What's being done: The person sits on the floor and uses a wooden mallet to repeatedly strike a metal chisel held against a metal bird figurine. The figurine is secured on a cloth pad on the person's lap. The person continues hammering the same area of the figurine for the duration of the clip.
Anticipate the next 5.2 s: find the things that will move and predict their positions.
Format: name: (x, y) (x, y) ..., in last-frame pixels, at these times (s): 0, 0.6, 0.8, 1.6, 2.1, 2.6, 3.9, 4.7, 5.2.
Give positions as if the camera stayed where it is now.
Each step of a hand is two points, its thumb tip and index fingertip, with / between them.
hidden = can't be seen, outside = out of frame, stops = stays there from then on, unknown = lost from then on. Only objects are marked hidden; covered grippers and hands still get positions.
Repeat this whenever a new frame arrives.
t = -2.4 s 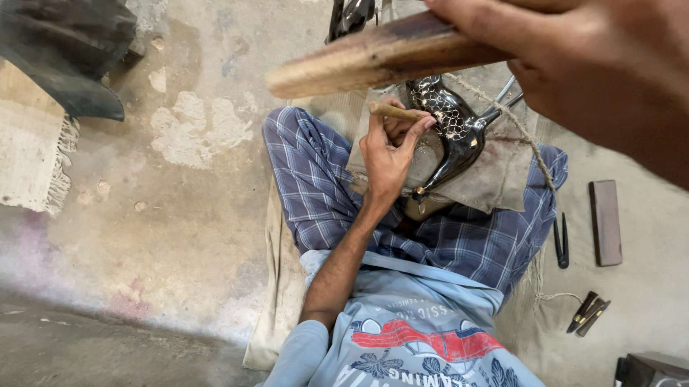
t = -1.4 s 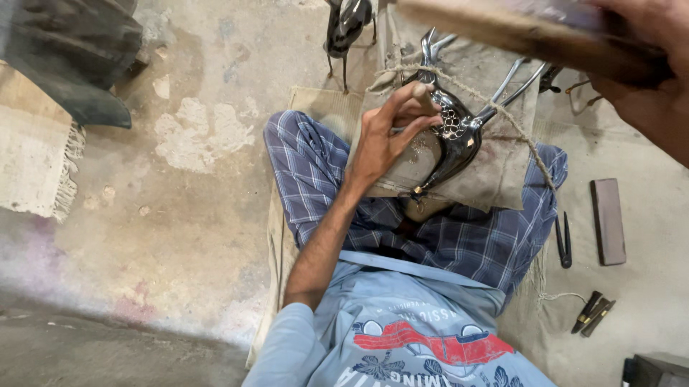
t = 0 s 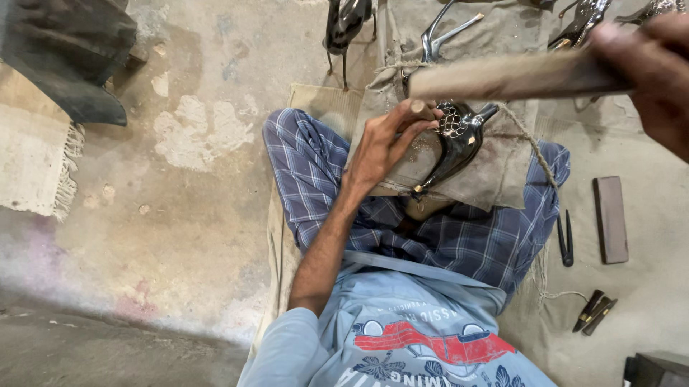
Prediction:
flat wooden mallet: (533, 75) (509, 72) (493, 75) (536, 33) (550, 21) (532, 26) (449, 41) (477, 24) (594, 27)
metal chisel: (424, 111) (411, 116) (413, 115) (407, 92) (432, 85) (435, 89) (403, 99) (413, 88) (417, 82)
left hand: (426, 127)/(431, 103) (425, 129)/(425, 112) (427, 129)/(423, 111) (418, 103)/(394, 72) (431, 109)/(430, 71) (431, 113)/(432, 74) (421, 110)/(406, 81) (428, 109)/(409, 77) (430, 110)/(415, 71)
right hand: (613, 80)/(567, 65) (563, 74)/(517, 42) (571, 72)/(519, 44) (605, 54)/(580, 11) (619, 44)/outside (609, 34)/(580, 0) (528, 30)/(495, 7) (594, 42)/(586, 10) (602, 52)/(603, 13)

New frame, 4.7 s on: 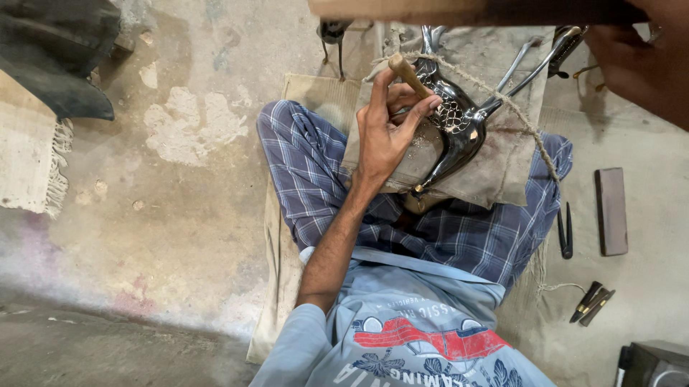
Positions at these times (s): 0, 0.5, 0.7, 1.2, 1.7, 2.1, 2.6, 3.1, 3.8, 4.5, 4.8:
flat wooden mallet: (479, 10) (605, 10) (531, 17) (566, 34) (639, 74) (569, 116) (629, 141) (635, 83) (632, 47) (638, 58) (587, 71)
metal chisel: (412, 80) (416, 72) (434, 75) (445, 70) (483, 103) (471, 115) (452, 69) (476, 76) (483, 76) (499, 85) (499, 88)
left hand: (427, 101)/(408, 67) (430, 102)/(414, 61) (438, 105)/(428, 62) (445, 99)/(444, 53) (452, 121)/(483, 85) (450, 122)/(486, 101) (455, 112)/(443, 54) (469, 113)/(471, 58) (470, 114)/(480, 62) (477, 123)/(494, 66) (478, 123)/(498, 67)
right hand: (605, 27)/outside (612, 38)/outside (612, 42)/outside (631, 63)/(652, 13) (640, 106)/(665, 62) (632, 120)/(632, 101) (648, 113)/(669, 102) (594, 110)/(608, 88) (621, 87)/(629, 79) (623, 90)/(629, 78) (621, 94)/(626, 80)

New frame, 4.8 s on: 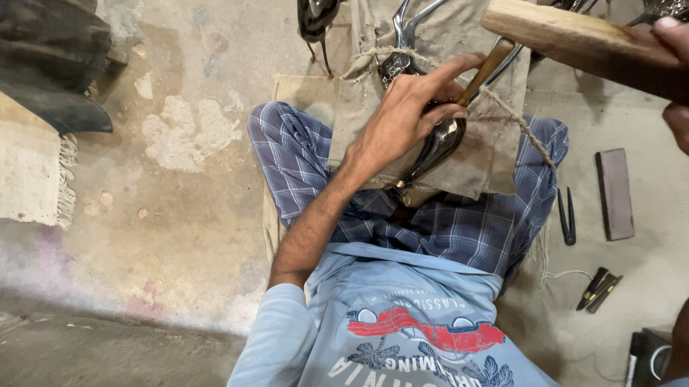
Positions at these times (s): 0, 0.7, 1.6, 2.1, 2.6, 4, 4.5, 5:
flat wooden mallet: (592, 47) (581, 39) (547, 29) (537, 28) (555, 27) (570, 95) (588, 104) (614, 63)
metal chisel: (484, 73) (469, 72) (431, 84) (426, 86) (435, 87) (467, 114) (478, 117) (451, 68)
left hand: (466, 112)/(481, 51) (456, 112)/(462, 59) (441, 118)/(425, 71) (441, 119)/(420, 73) (445, 123)/(427, 74) (454, 142)/(465, 95) (454, 148)/(477, 98) (446, 104)/(448, 51)
right hand: (631, 69)/(636, 54) (634, 71)/(635, 52) (631, 53)/(630, 30) (626, 36)/(619, 9) (628, 52)/(576, 10) (621, 126)/(622, 64) (609, 135)/(624, 80) (633, 116)/(654, 50)

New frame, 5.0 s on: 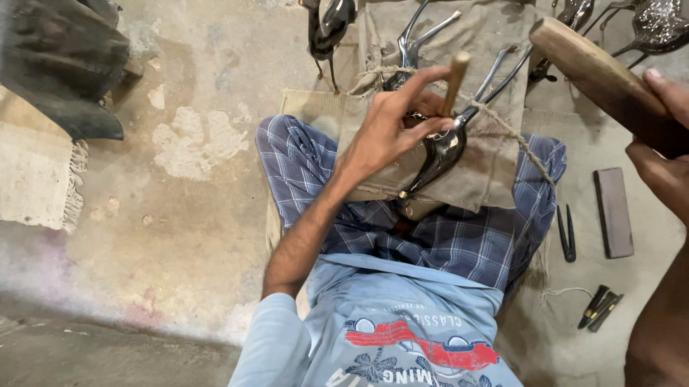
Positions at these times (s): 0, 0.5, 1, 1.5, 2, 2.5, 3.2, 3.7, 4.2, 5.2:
flat wooden mallet: (610, 86) (574, 105) (585, 83) (575, 66) (559, 102) (629, 59) (615, 198) (573, 109) (522, 76) (632, 90)
metal chisel: (453, 88) (483, 109) (479, 102) (456, 89) (469, 96) (477, 104) (485, 163) (414, 151) (465, 157) (439, 73)
black engraved metal animal figurine: (442, 138) (442, 138) (442, 138) (442, 138) (442, 138) (442, 138) (442, 138) (442, 138) (449, 101) (464, 100)
left hand: (449, 123)/(450, 73) (460, 137)/(486, 88) (457, 135)/(474, 85) (450, 126)/(452, 76) (455, 135)/(465, 80) (458, 137)/(473, 87) (443, 156)/(489, 141) (434, 174)/(420, 137) (494, 166)/(475, 148) (448, 109)/(430, 57)
right hand: (631, 137)/(648, 75) (618, 142)/(614, 89) (638, 119)/(638, 76) (631, 102)/(622, 54) (621, 133)/(602, 81) (638, 115)/(640, 78) (617, 152)/(628, 129) (550, 161)/(554, 108) (505, 114)/(493, 68) (580, 117)/(604, 68)

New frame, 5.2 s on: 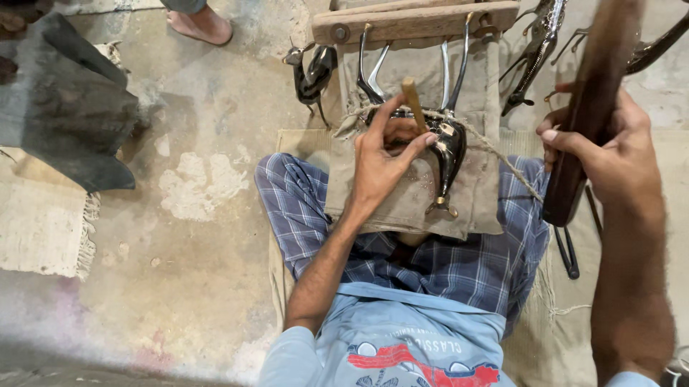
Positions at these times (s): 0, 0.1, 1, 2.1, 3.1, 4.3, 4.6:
flat wooden mallet: (592, 108) (583, 107) (584, 59) (526, 55) (548, 69) (568, 101) (576, 126)
metal chisel: (416, 108) (417, 106) (433, 111) (438, 102) (449, 107) (477, 114) (491, 128)
left hand: (428, 137)/(406, 94) (429, 135)/(407, 93) (448, 140)/(427, 98) (450, 132)/(431, 92) (455, 137)/(444, 92) (459, 144)/(474, 103) (464, 157)/(494, 118)
right hand: (549, 135)/(564, 91) (551, 138)/(574, 78) (564, 98)/(601, 40) (584, 67)/(570, 20) (608, 99)/(588, 45) (614, 129)/(627, 77) (602, 160)/(618, 119)

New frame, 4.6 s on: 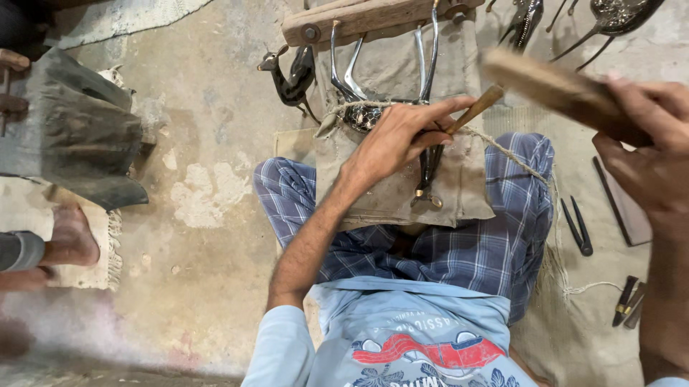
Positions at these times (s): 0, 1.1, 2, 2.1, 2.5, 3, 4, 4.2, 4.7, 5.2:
flat wooden mallet: (571, 97) (551, 68) (521, 56) (535, 24) (531, 93) (567, 85) (614, 135) (585, 152) (603, 116) (600, 70)
metal chisel: (474, 111) (452, 109) (422, 104) (426, 100) (457, 101) (465, 103) (485, 134) (487, 140) (482, 131) (456, 113)
left hand: (450, 143)/(474, 100) (441, 141)/(448, 98) (437, 133)/(416, 92) (438, 134)/(421, 91) (452, 137)/(454, 87) (450, 136)/(462, 90) (450, 150)/(487, 118) (451, 152)/(490, 128) (448, 152)/(482, 114) (441, 143)/(452, 97)
right hand: (605, 131)/(614, 84) (614, 101)/(590, 45) (586, 55)/(553, 17) (598, 64)/(566, 23) (583, 112)/(559, 79) (609, 119)/(607, 71) (567, 170)/(592, 148) (560, 174)/(587, 147) (560, 157)/(577, 134) (593, 120)/(632, 77)

